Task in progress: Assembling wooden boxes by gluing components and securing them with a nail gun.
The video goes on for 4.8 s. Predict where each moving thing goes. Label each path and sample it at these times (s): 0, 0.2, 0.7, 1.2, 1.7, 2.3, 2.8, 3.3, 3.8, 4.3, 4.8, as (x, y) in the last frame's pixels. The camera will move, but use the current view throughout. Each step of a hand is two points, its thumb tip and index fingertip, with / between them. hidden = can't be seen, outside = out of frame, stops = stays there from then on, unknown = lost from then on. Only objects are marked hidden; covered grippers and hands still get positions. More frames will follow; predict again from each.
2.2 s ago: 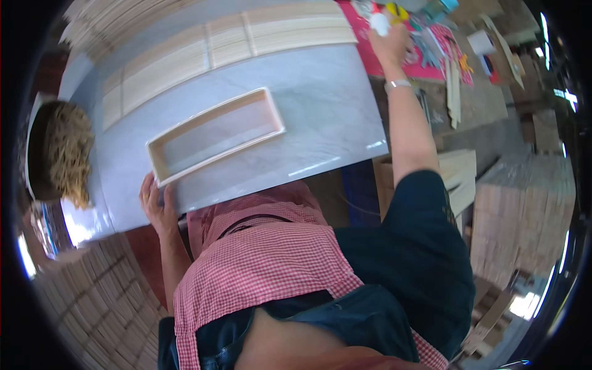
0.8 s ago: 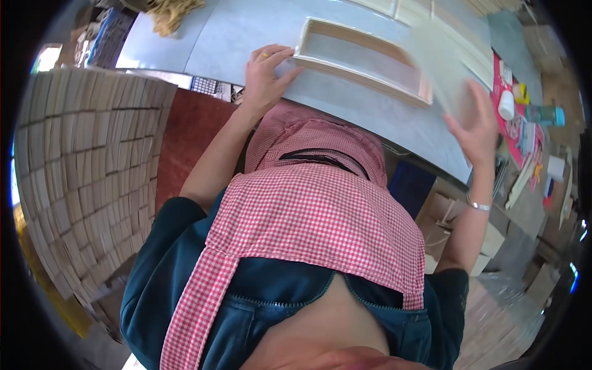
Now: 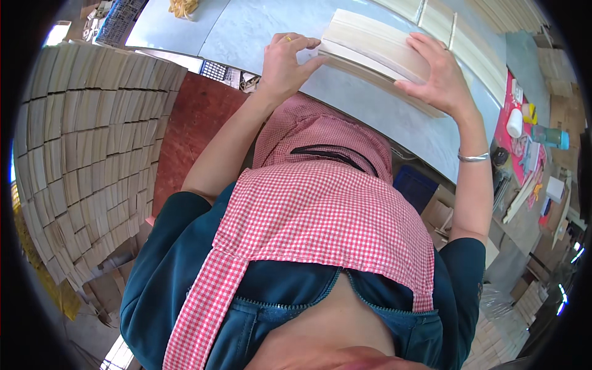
rectangular wooden box frame: (375, 78) (371, 76) (368, 77) (385, 85) (385, 84) hidden hidden (393, 76) (381, 81) (370, 85) (362, 88)
thin wooden panel: (381, 51) (379, 52) (377, 53) (391, 60) (396, 62) (410, 72) (395, 59) (396, 60) (391, 60) (385, 61) (380, 59)
yellow pneumatic nail gun: (500, 165) (500, 165) (500, 165) (500, 165) (500, 165) (500, 165) (500, 165) (500, 165) (500, 165) (498, 167) (519, 168)
left hand: (321, 58)/(316, 43) (321, 57)/(316, 44) (321, 56)/(314, 49) (315, 54)/(309, 47) (308, 56)/(301, 49) (408, 101)/(417, 81) (414, 105)/(421, 87) (416, 104)/(421, 85) (420, 107)/(422, 85) (430, 106)/(429, 87) (435, 109)/(438, 84)
right hand: (407, 80)/(413, 43) (401, 81)/(407, 44) (396, 71)/(400, 41) (456, 118)/(458, 114) (442, 119)/(443, 119) (448, 87)/(452, 83) (441, 85)/(445, 83) (442, 122)/(443, 121) (439, 125)/(440, 123) (486, 184)/(499, 186) (498, 180)/(498, 186)

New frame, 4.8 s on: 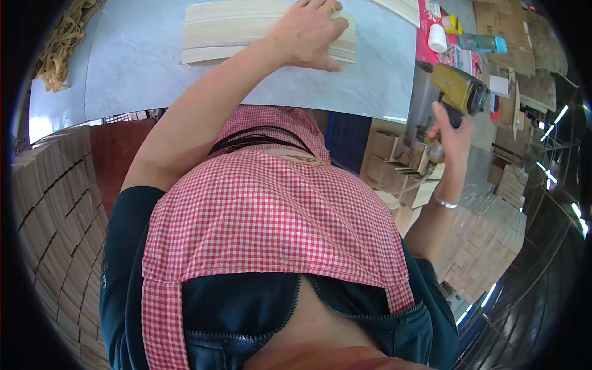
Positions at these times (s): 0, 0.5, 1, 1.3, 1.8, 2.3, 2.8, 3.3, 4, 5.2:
rectangular wooden box frame: (254, 63) (254, 63) (254, 63) hidden hidden hidden (273, 60) (299, 58) (298, 57) (266, 51)
thin wooden panel: (261, 28) (263, 30) (263, 29) (263, 32) (267, 34) (268, 36) (274, 28) (301, 27) (300, 27) (291, 23)
yellow pneumatic nail gun: (455, 89) (417, 86) (420, 74) (416, 63) (419, 47) (415, 30) (431, 50) (407, 70) (400, 73) (347, 49)
left hand: (339, 57)/(336, 29) (340, 61)/(341, 34) (343, 58)/(344, 32) (343, 59)/(343, 33) (336, 56)/(337, 30) (336, 55)/(340, 27) (230, 55)/(234, 1) (268, 60)/(260, 20) (271, 61)/(261, 16) (262, 62)/outside
right hand: (434, 106)/(436, 110) (397, 110)/(401, 116) (397, 97)/(400, 108) (395, 86)/(399, 97) (399, 69)/(404, 80) (397, 51)/(403, 59) (410, 72)/(415, 79) (390, 95)/(395, 98) (373, 100)/(378, 111) (320, 90)/(335, 76)

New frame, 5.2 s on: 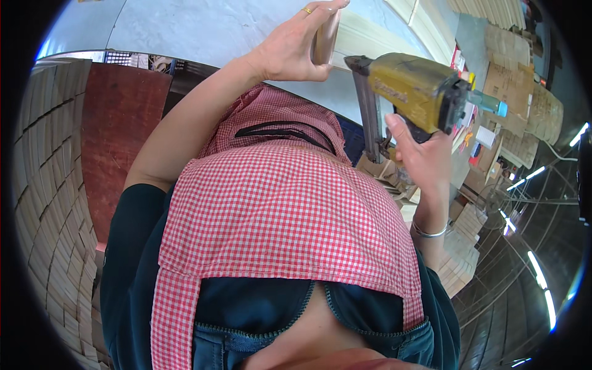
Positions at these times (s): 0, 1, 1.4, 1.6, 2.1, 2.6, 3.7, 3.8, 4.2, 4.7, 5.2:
rectangular wooden box frame: (340, 57) (358, 65) (360, 65) (360, 65) (386, 79) (383, 82) (394, 33) (382, 40) (373, 54) (370, 67) (361, 34)
thin wooden panel: (375, 44) (363, 43) (361, 41) (360, 42) (396, 60) (395, 67) (395, 64) (388, 73) (379, 86) (372, 78) (363, 69)
yellow pneumatic nail gun: (414, 91) (424, 30) (420, 24) (420, 25) (457, 67) (452, 63) (463, 110) (452, 118) (436, 115) (438, 121) (438, 121)
left hand: (330, 64)/(346, 2) (337, 58)/outside (332, 59)/outside (330, 59)/outside (371, 75)/(387, 48) (369, 70)/(382, 50) (365, 62)/(383, 56) (353, 64)/(368, 64) (350, 86)/(366, 85) (348, 99)/(363, 95) (310, 86)/(301, 62)
right hand: (389, 116)/(397, 108) (406, 65)/(413, 57) (408, 55)/(412, 53) (409, 55)/(412, 53) (443, 85)/(444, 91) (437, 83)/(438, 89) (446, 125)/(450, 122) (437, 131)/(448, 126) (429, 125)/(438, 123) (334, 36)/(357, 39) (305, 44)/(336, 48)

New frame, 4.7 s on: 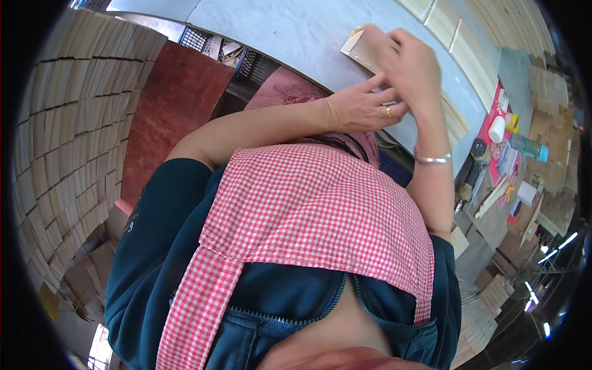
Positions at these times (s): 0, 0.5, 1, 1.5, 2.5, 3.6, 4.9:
rectangular wooden box frame: (407, 79) (394, 38) (388, 65) (392, 64) (393, 57) (363, 66) (394, 61)
thin wooden panel: (410, 93) (402, 82) (393, 71) (394, 69) (393, 57) (362, 67) hidden
left hand: (388, 113)/(402, 109) (350, 83)/(343, 59) (329, 74)/(346, 46) (334, 81)/(345, 53) (346, 87)/(340, 60) (343, 105)/(341, 86) (359, 94)/(356, 81)
right hand: (373, 41)/(396, 51) (347, 44)/(374, 52) (329, 83)/(349, 87) (329, 76)/(347, 80) (356, 92)/(367, 84) (371, 96)/(365, 99) (395, 96)/(403, 79)

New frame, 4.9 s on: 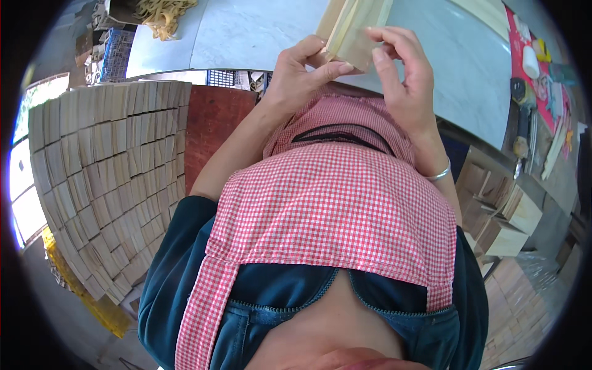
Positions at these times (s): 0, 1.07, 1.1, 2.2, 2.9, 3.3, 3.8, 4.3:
rectangular wooden box frame: (356, 23) outside outside outside outside outside outside outside
thin wooden panel: hidden (292, 17) (277, 9) outside outside outside outside outside
yellow pneumatic nail gun: (522, 100) (522, 100) (522, 100) (544, 56) hidden hidden hidden hidden
left hand: (344, 71)/(339, 61) outside outside outside outside unknown
right hand: (371, 55)/(371, 35) (435, 42)/(442, 19) (464, 41)/(473, 21) (538, 84)/(543, 88) unknown

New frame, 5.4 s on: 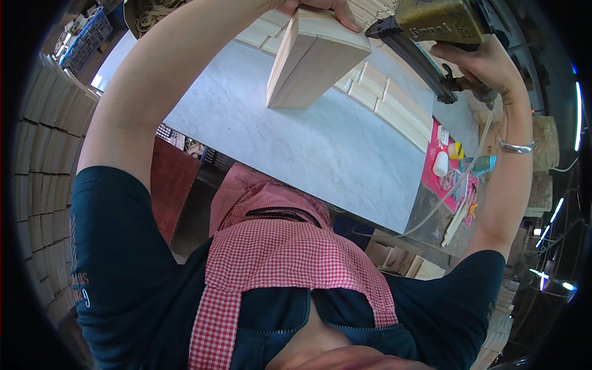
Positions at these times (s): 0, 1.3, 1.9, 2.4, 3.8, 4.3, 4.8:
rectangular wooden box frame: (305, 57) (232, 122) (227, 120) (238, 104) hidden hidden hidden
thin wooden panel: (317, 71) (231, 123) (226, 120) (237, 106) hidden hidden hidden
yellow pneumatic nail gun: (437, 20) (431, 198) (431, 200) (427, 203) hidden hidden hidden
left hand: (351, 36)/(345, 47) (232, 164)/(228, 151) (236, 158)/(226, 152) (242, 166)/(229, 140) unknown
right hand: (428, 45)/(436, 43) (427, 209)/(438, 209) (431, 208)/(443, 212) (346, 170)/(357, 156) (307, 154)/(308, 147) (311, 140)/(312, 136) (314, 138)/(317, 135)

